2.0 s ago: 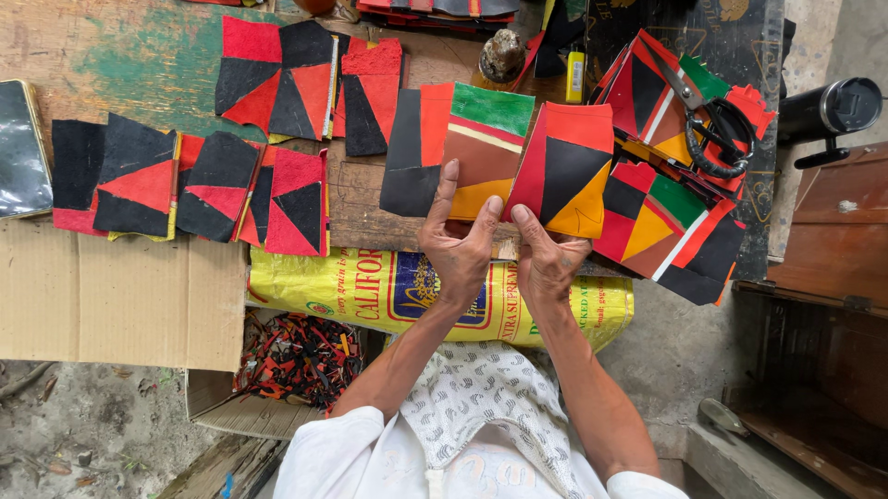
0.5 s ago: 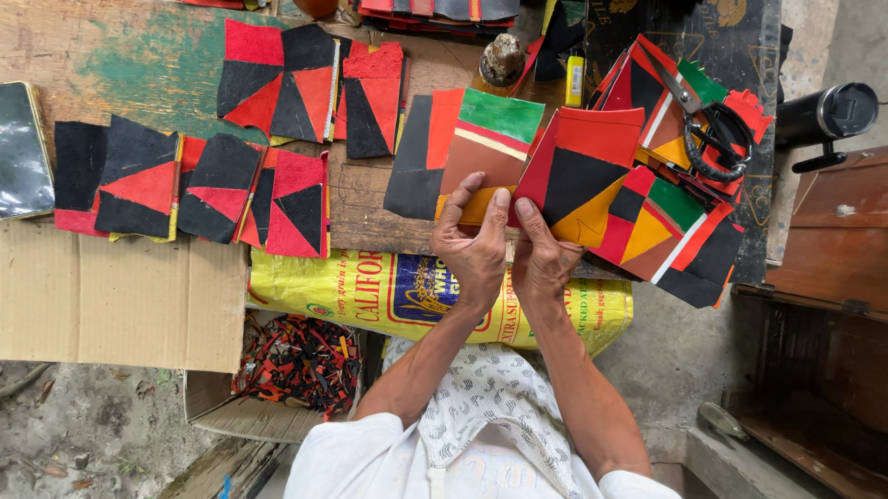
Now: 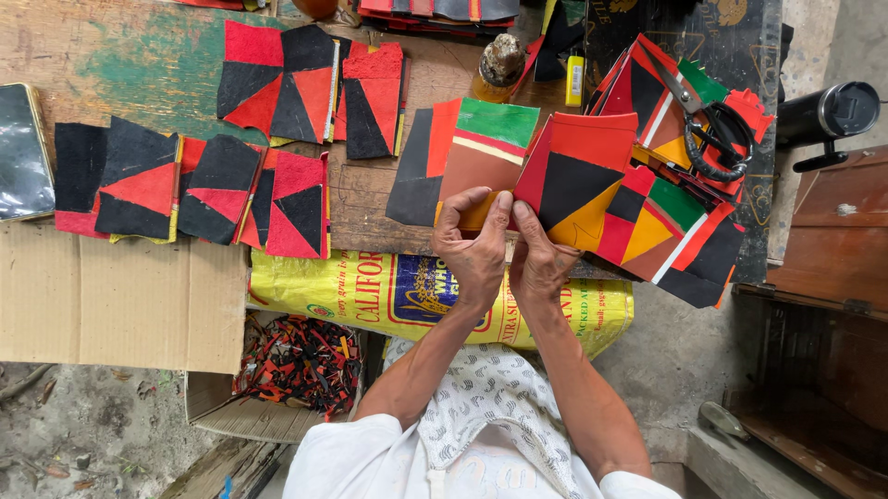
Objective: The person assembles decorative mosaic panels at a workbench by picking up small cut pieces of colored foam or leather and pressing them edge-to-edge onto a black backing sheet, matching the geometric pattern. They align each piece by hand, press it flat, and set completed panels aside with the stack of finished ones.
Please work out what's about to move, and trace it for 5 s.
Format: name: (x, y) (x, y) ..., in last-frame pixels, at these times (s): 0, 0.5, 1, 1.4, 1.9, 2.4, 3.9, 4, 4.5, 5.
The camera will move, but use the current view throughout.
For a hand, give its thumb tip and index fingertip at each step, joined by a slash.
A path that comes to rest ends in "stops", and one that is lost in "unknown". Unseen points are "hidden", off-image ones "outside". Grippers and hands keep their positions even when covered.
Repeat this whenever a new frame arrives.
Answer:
multicolored patchwork leather panel: (509, 171) (499, 164) (483, 158) (481, 162) (483, 205) (481, 206) (472, 213) stops
left hand: (503, 199)/(490, 195) (489, 194)/(481, 196) (484, 193)/(475, 184) (480, 194)/(473, 185) (493, 291)/(478, 265) (479, 216)/(488, 193) (483, 196)/(475, 182) stops
right hand: (522, 209)/(551, 190) (598, 196)/(589, 147) (523, 184)/(540, 152) (522, 184)/(540, 150) (515, 196)/(523, 165) (509, 176)/(532, 131) (476, 205)/(500, 164) (481, 205)/(501, 160) (482, 196)/(501, 155) (482, 194)/(501, 155)

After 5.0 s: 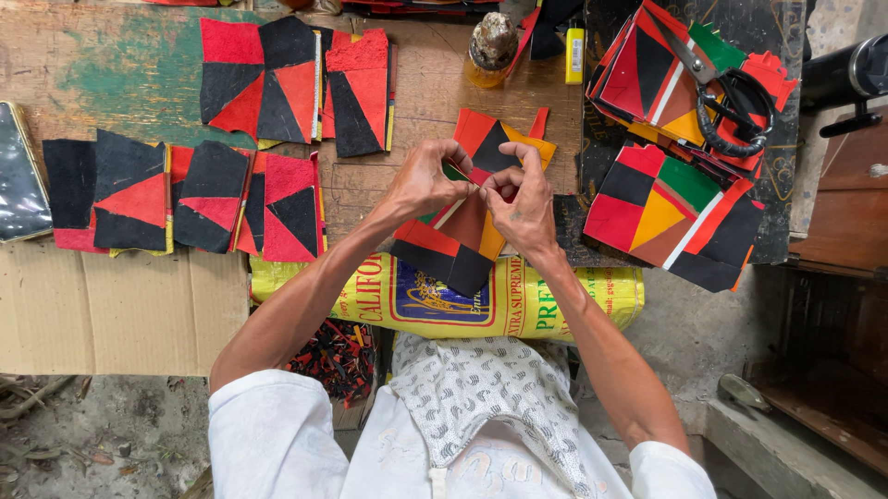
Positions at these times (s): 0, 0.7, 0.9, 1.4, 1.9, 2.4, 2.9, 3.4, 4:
left hand: (479, 185)/(470, 168) (479, 184)/(476, 168) (481, 184)/(476, 167) (477, 190)/(484, 170) (479, 188)/(479, 152) (471, 195)/(473, 171) stops
right hand: (483, 182)/(501, 140) (483, 183)/(501, 140) (482, 184)/(502, 142) (479, 182)/(501, 142) (471, 201)/(472, 126) (473, 198)/(471, 121) (473, 198)/(468, 121) (471, 190)/(489, 116) (478, 187)/(479, 119)

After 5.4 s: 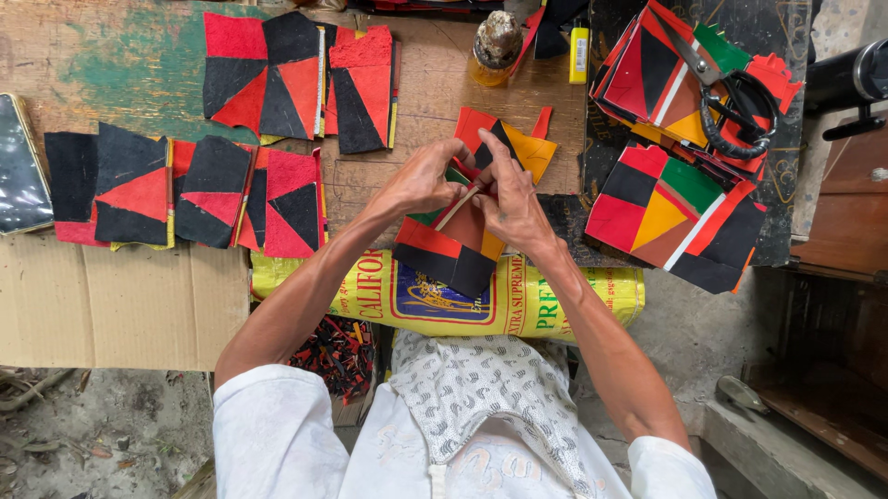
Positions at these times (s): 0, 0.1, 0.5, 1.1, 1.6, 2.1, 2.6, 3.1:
multicolored patchwork leather panel: (475, 201) (474, 202) (475, 203) (475, 202) (475, 200) (492, 230) (503, 241) (505, 244)
left hand: (475, 190)/(478, 159) (474, 190)/(477, 161) (473, 189)/(475, 162) (478, 187)/(477, 160) (462, 188)/(492, 133) (471, 301)/(483, 281) (490, 310)/(502, 297) (501, 225)/(529, 153)
right hand: (476, 192)/(476, 109) (475, 192)/(484, 108) (472, 189)/(486, 112) (482, 180)/(501, 110) (505, 163)/(518, 99) (552, 234)/(559, 197) (561, 262)/(562, 214) (553, 252)/(554, 214)

